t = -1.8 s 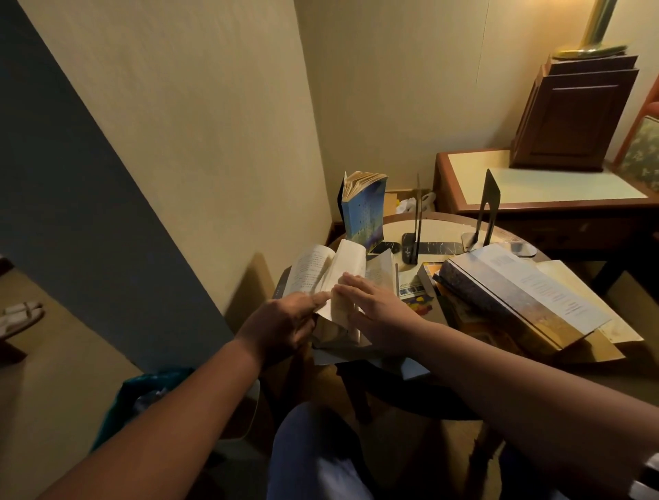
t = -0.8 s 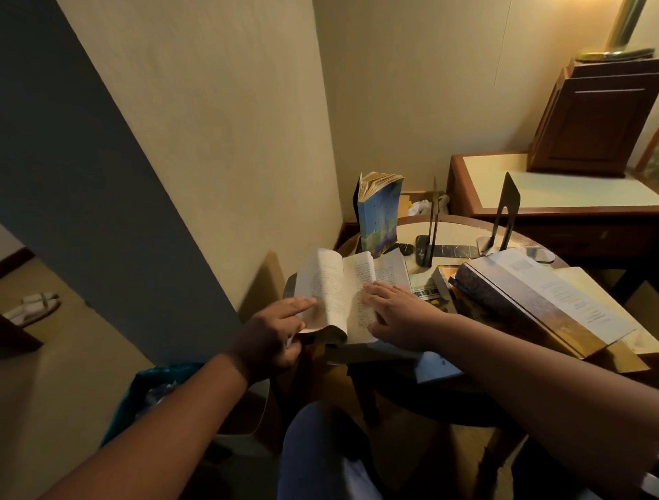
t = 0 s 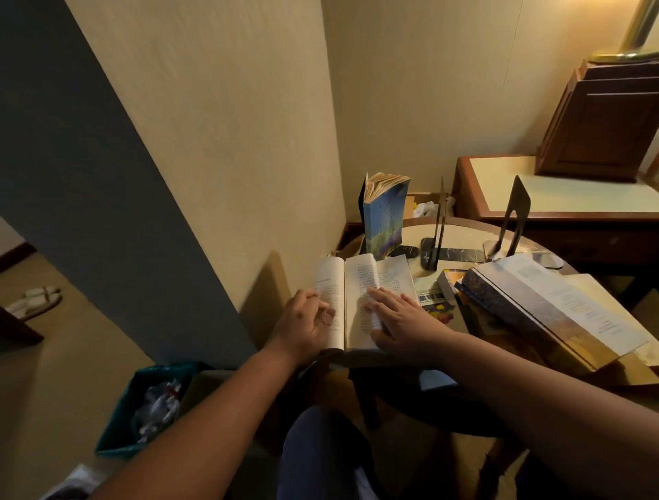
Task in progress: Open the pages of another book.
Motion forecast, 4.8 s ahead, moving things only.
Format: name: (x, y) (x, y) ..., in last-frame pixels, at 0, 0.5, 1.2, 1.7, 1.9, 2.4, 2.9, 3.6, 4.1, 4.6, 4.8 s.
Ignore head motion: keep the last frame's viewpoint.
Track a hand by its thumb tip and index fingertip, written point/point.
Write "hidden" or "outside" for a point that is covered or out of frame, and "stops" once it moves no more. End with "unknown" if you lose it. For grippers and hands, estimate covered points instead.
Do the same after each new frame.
dark gray paperback book: (345, 304) (376, 306) (369, 314) (375, 312) (377, 313) (375, 313) (377, 312) (376, 310) (379, 303) stops
left hand: (333, 307)/(324, 309) (371, 306)/(359, 272) (363, 323)/(342, 293) (363, 271)/(342, 255) (371, 289)/(354, 264) (369, 332)/(351, 296) (367, 283)/(340, 264) (359, 280)/(338, 258) (374, 324)/(376, 269) (395, 340)/(375, 269) (412, 343)/(385, 271)
right hand: (369, 328)/(362, 296) (397, 337)/(390, 304) (376, 326)/(385, 288) (378, 326)/(390, 289) (380, 325)/(389, 288) (380, 326)/(387, 288) (380, 323)/(390, 289) (397, 346)/(396, 284) (396, 320)/(398, 288) stops

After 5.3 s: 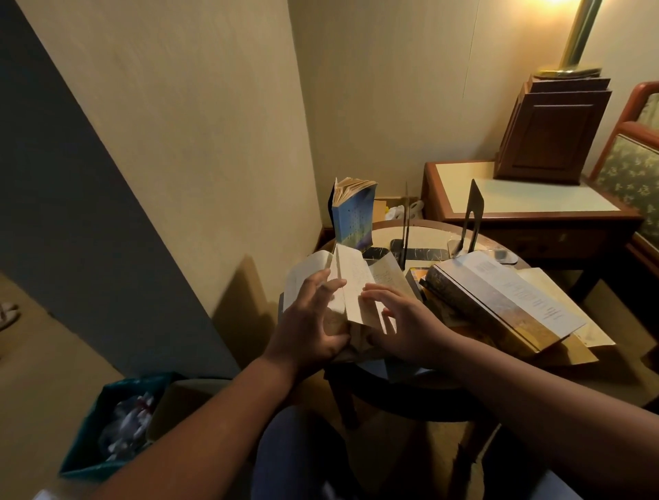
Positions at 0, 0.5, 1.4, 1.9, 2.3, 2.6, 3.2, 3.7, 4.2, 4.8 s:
dark gray paperback book: (345, 304) (344, 303) (344, 310) (343, 312) (344, 310) (353, 309) (356, 307) (362, 306) (358, 310) (356, 307)
left hand: (352, 332)/(344, 281) (347, 332)/(331, 280) (336, 318)/(325, 303) (330, 321)/(319, 291) (333, 284)/(317, 264) (341, 268)/(323, 251) (350, 332)/(335, 297) (351, 281)/(331, 260) (340, 290)/(315, 271) (332, 287)/(318, 268)
right hand: (370, 334)/(361, 292) (347, 333)/(344, 291) (357, 326)/(358, 288) (353, 338)/(350, 292) (349, 340)/(348, 303) (358, 336)/(355, 307) (364, 339)/(360, 303) (366, 336)/(364, 303) (370, 331)/(388, 282) (366, 315)/(372, 280)

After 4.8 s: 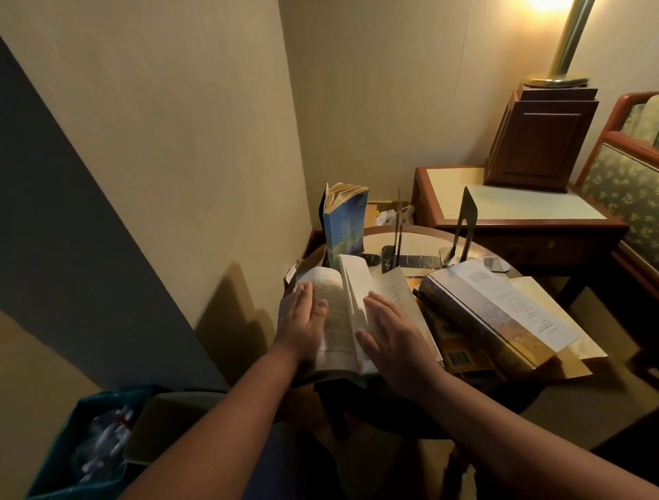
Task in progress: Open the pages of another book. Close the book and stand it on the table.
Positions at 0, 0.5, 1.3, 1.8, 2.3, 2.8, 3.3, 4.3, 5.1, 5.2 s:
dark gray paperback book: (348, 321) (336, 319) (343, 319) (345, 329) (344, 328) (343, 328) (342, 326) (347, 308) (378, 321) (370, 324)
left hand: (323, 298)/(308, 278) (305, 304)/(301, 288) (323, 313)/(319, 285) (319, 332)/(311, 303) (318, 281)/(306, 269) (325, 307)/(317, 282) (313, 322)/(309, 296) (325, 260)/(317, 242) (367, 332)/(363, 300) (356, 338)/(350, 305)
right hand: (359, 330)/(365, 293) (336, 320)/(330, 297) (322, 338)/(314, 309) (335, 333)/(336, 298) (335, 333)/(337, 298) (333, 331)/(337, 297) (334, 333)/(338, 296) (333, 271)/(342, 246) (396, 316)/(388, 287) (383, 310)/(375, 285)

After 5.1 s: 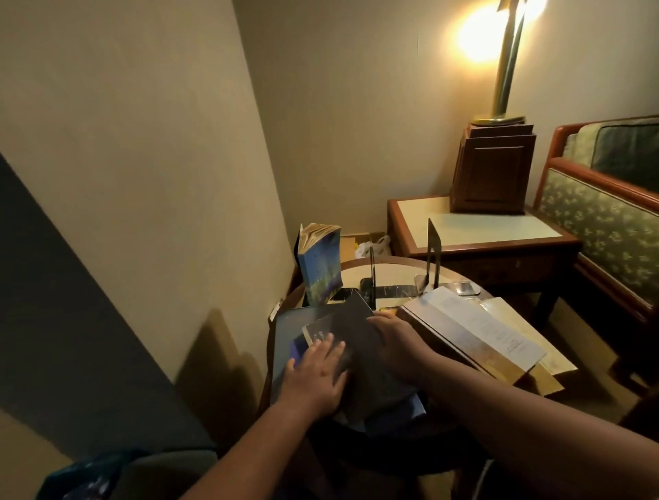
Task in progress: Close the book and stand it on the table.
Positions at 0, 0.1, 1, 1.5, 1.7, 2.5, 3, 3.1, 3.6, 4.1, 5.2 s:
dark gray paperback book: (357, 356) (349, 360) (327, 370) (307, 358) (309, 357) (333, 298) (332, 257) (331, 253) (329, 267) (334, 273) (326, 270)
left hand: (346, 369)/(341, 336) (336, 376)/(329, 343) (302, 351)/(290, 332) (279, 347)/(270, 331) (284, 348)/(277, 332) (315, 300)/(310, 260) (317, 247)/(324, 219) (320, 240)/(326, 215) (316, 253)/(314, 233) (331, 255)/(335, 229) (317, 250)/(329, 240)
right hand: (374, 349)/(364, 320) (361, 344)/(352, 320) (311, 360)/(322, 323) (300, 351)/(293, 325) (302, 350)/(295, 326) (413, 336)/(411, 297) (420, 343)/(418, 297) (419, 343)/(418, 297) (421, 342)/(418, 298) (421, 344)/(418, 300) (329, 268)/(334, 263)

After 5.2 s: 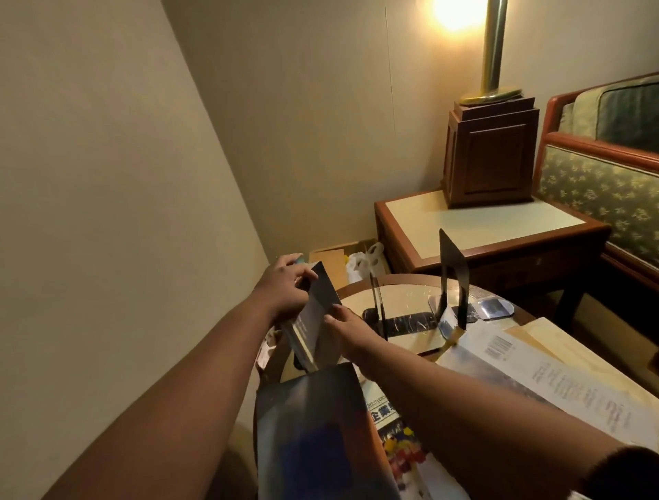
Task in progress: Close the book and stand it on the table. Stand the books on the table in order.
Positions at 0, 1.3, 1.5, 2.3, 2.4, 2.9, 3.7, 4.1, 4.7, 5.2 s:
thick hardcover book with white paper band: (535, 387) (535, 387) (535, 387) (533, 397) (531, 399) (458, 316) (443, 330) (368, 268) (337, 307) (324, 310)
left hand: (301, 295)/(317, 278) (304, 288)/(304, 263) (308, 288)/(308, 264) (314, 286)/(314, 262) (313, 285)/(313, 262) (314, 286)/(313, 263) (314, 285)/(314, 263) (314, 285)/(315, 261) (310, 284)/(308, 260) (314, 268)/(309, 253)
right hand: (322, 318)/(327, 306) (375, 340)/(367, 330) (447, 368)/(437, 354) (460, 422)/(421, 352) (455, 406)/(418, 337) (458, 294)/(484, 235) (445, 315)/(419, 289) (385, 247)/(369, 211) (333, 280)/(323, 262) (313, 271)/(314, 269)

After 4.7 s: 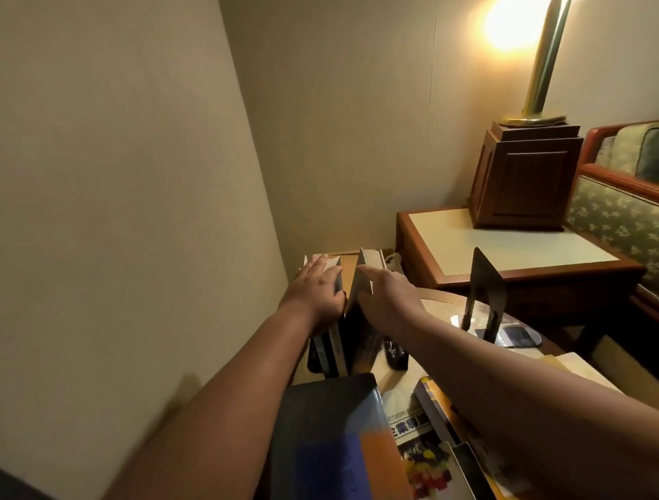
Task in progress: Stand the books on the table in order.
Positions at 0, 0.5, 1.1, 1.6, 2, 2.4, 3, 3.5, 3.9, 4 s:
thin yellow book with dark spine: (637, 491) (637, 491) (637, 491) (637, 491) (635, 449) (620, 426) (593, 364) (600, 361) (556, 285) (514, 264)
left hand: (338, 287)/(338, 262) (347, 272)/(340, 256) (359, 316)/(337, 256) (373, 314)/(361, 257) (379, 311)/(359, 263) (356, 332)/(348, 257) (374, 326)/(367, 261) (373, 327)/(364, 262) (372, 319)/(364, 261) (371, 317)/(363, 261)
right hand: (364, 287)/(355, 266) (346, 275)/(344, 272) (403, 290)/(383, 299) (470, 442)/(450, 377) (464, 438)/(448, 383) (475, 413)/(451, 372) (494, 309)/(509, 284) (512, 352)/(477, 329) (466, 281)/(446, 239) (450, 261)/(436, 220)

